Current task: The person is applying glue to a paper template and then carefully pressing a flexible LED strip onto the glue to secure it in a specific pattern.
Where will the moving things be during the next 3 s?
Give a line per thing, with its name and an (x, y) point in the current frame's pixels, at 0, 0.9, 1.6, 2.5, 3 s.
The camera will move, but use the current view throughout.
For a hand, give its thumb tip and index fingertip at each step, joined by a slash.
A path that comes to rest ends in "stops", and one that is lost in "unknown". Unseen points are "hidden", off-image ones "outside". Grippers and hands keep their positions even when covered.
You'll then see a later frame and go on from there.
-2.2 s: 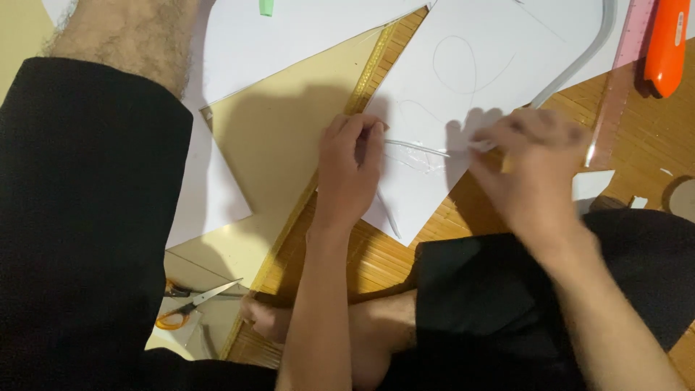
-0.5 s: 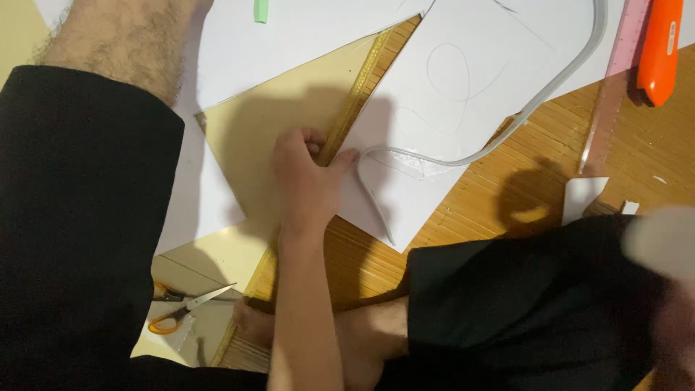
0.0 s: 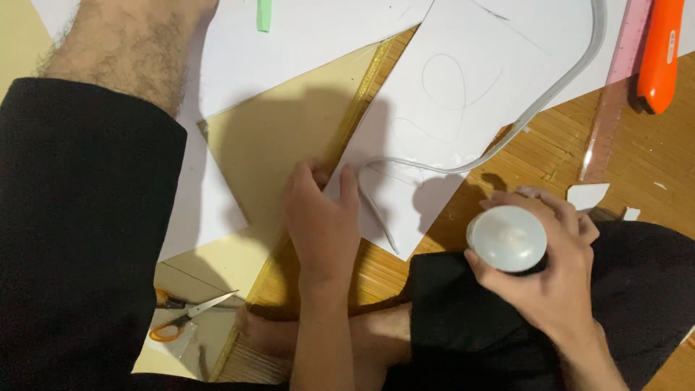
flexible white LED strip: (521, 122) (535, 131) (535, 126) (543, 129) (542, 128)
white paper template with pencil pattern: (443, 115) (461, 128) (465, 120) (472, 111) (474, 110)
translucent 502 glue bottle: (507, 239) (489, 219) (500, 220) (473, 217) (472, 217)
left hand: (350, 170)/(328, 168) (368, 190)/(353, 201) (372, 188)/(370, 182) (396, 200)/(392, 188) (398, 199)/(391, 189)
right hand: (467, 267)/(494, 204) (453, 247)/(488, 186) (461, 244)/(503, 195) (446, 242)/(492, 202) (446, 241)/(492, 204)

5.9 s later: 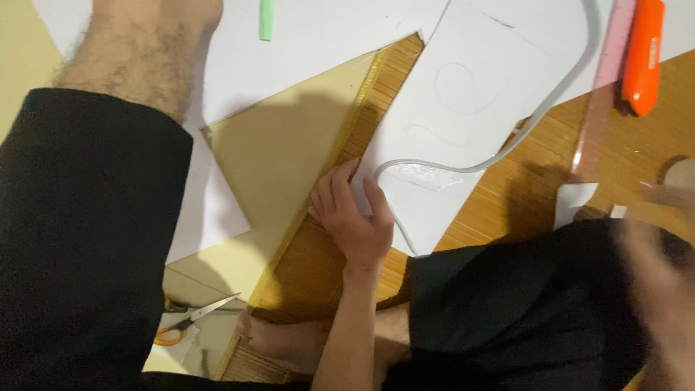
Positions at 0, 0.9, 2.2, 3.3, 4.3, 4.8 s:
flexible white LED strip: (528, 126) (536, 113) (530, 149) (534, 148) stops
left hand: (372, 182)/(362, 164) (386, 180)/(377, 162) (388, 185)/(396, 165) (386, 193)/(400, 171) (414, 180)/(401, 177) (414, 178)/(402, 175)
right hand: (589, 214)/(613, 190) (472, 182)/(470, 162) (459, 221)/(456, 195) (461, 216)/(461, 192) (459, 211)/(467, 195) (458, 210)/(459, 195)

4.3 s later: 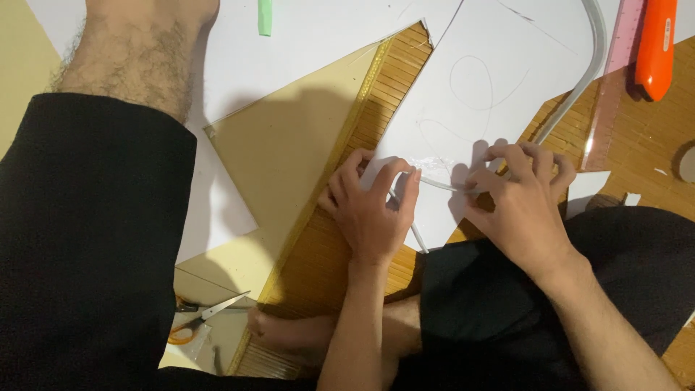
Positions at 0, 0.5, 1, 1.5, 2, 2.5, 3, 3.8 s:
flexible white LED strip: (541, 137) (543, 134) (544, 135) (544, 135) (542, 133) (543, 136) (546, 134) (554, 128)
left hand: (418, 173)/(406, 170) (418, 172)/(406, 169) (413, 177)/(410, 165) (421, 178)/(408, 169) (426, 174)/(396, 154) (410, 174)/(384, 150) (428, 172)/(385, 151) (403, 172)/(379, 151)

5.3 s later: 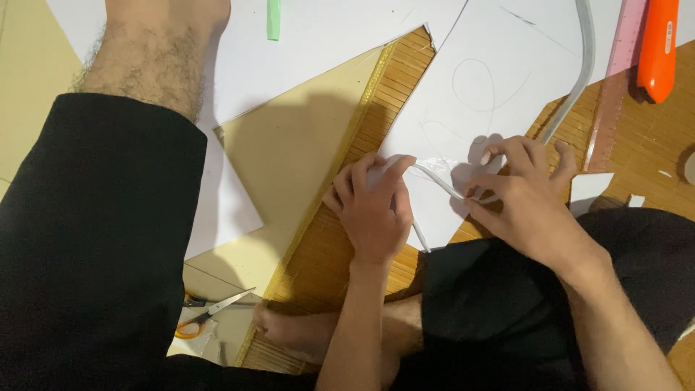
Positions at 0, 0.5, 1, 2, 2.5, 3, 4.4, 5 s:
flexible white LED strip: (547, 134) (549, 135) (551, 132) (550, 131) (552, 134) (551, 133) (562, 126) (565, 131)
left hand: (397, 184)/(408, 161) (399, 192)/(408, 168) (420, 175)/(409, 173) (422, 174)/(411, 172) (425, 172)/(407, 165) (424, 172)/(406, 167) (421, 173)/(400, 157) (393, 172)/(390, 155)
right hand: (466, 208)/(475, 197) (478, 205)/(478, 189) (476, 197)/(479, 183) (471, 197)/(470, 186) (467, 199)/(470, 193) (468, 196)/(468, 189) (455, 198)/(474, 169) (517, 190)/(520, 168)

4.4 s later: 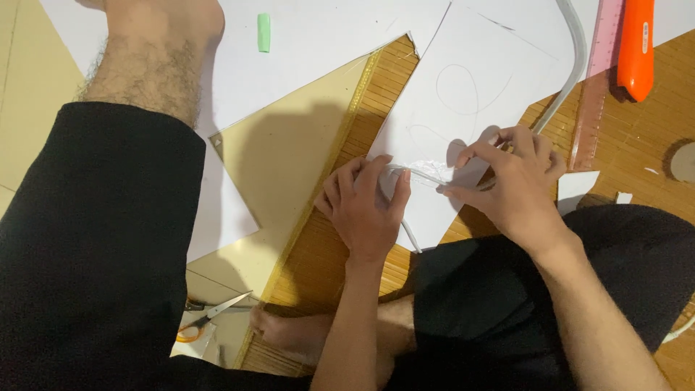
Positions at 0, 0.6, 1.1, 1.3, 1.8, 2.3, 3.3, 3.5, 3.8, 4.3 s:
flexible white LED strip: (540, 126) (543, 130) (542, 129) (543, 129) (542, 128) (535, 131) (526, 144) (524, 146) (529, 144) (527, 139)
left hand: (409, 174)/(388, 159) (382, 174)/(379, 158) (353, 170)/(355, 159) (364, 182)/(358, 169) (368, 187)/(359, 173) (411, 169)/(354, 170) (388, 175)/(360, 168) (397, 173)/(375, 172) (395, 175)/(377, 174) (393, 178)/(378, 175)
right hand: (444, 197)/(461, 169) (502, 188)/(503, 166) (480, 200)/(476, 187) (475, 201)/(477, 189) (472, 201)/(478, 190) (469, 201)/(471, 193) (458, 216)/(464, 208) (457, 216)/(461, 208) (460, 211)/(461, 204) (462, 202)/(465, 195)

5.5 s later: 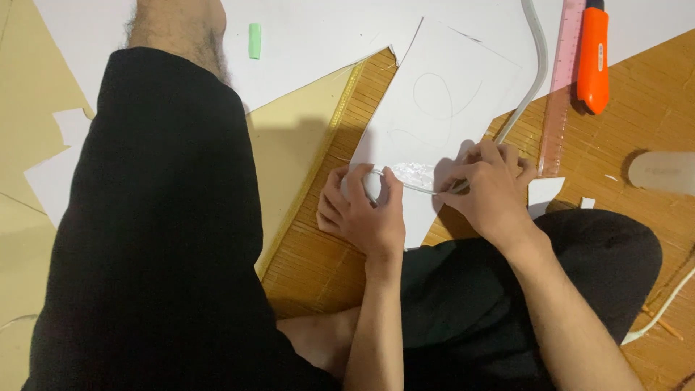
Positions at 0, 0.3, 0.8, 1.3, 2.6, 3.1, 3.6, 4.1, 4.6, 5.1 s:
flexible white LED strip: (503, 134) (506, 135) (510, 134) (508, 137) (505, 135) (509, 136) (509, 128) (519, 129) (517, 131) (511, 136)
white paper template with pencil pattern: (428, 125) (428, 125) (428, 125) (428, 125) (428, 125) (428, 125) (428, 125) (433, 138) (434, 132) (441, 128)
left hand: (387, 169)/(372, 166) (379, 170)/(372, 162) (380, 172)/(378, 165) (394, 168)/(378, 166) (391, 177)/(376, 166) (393, 170)/(372, 166) (352, 178)/(347, 179) (392, 216)/(380, 225) (389, 210)/(386, 220) (384, 182)/(374, 196)
right hand: (446, 197)/(447, 194) (449, 198)/(450, 193) (450, 194)/(451, 188) (450, 201)/(451, 192) (432, 200)/(437, 194) (431, 198)/(436, 191) (437, 186)/(441, 181) (442, 189)/(448, 182) (447, 193)/(447, 185) (446, 201)/(442, 194)

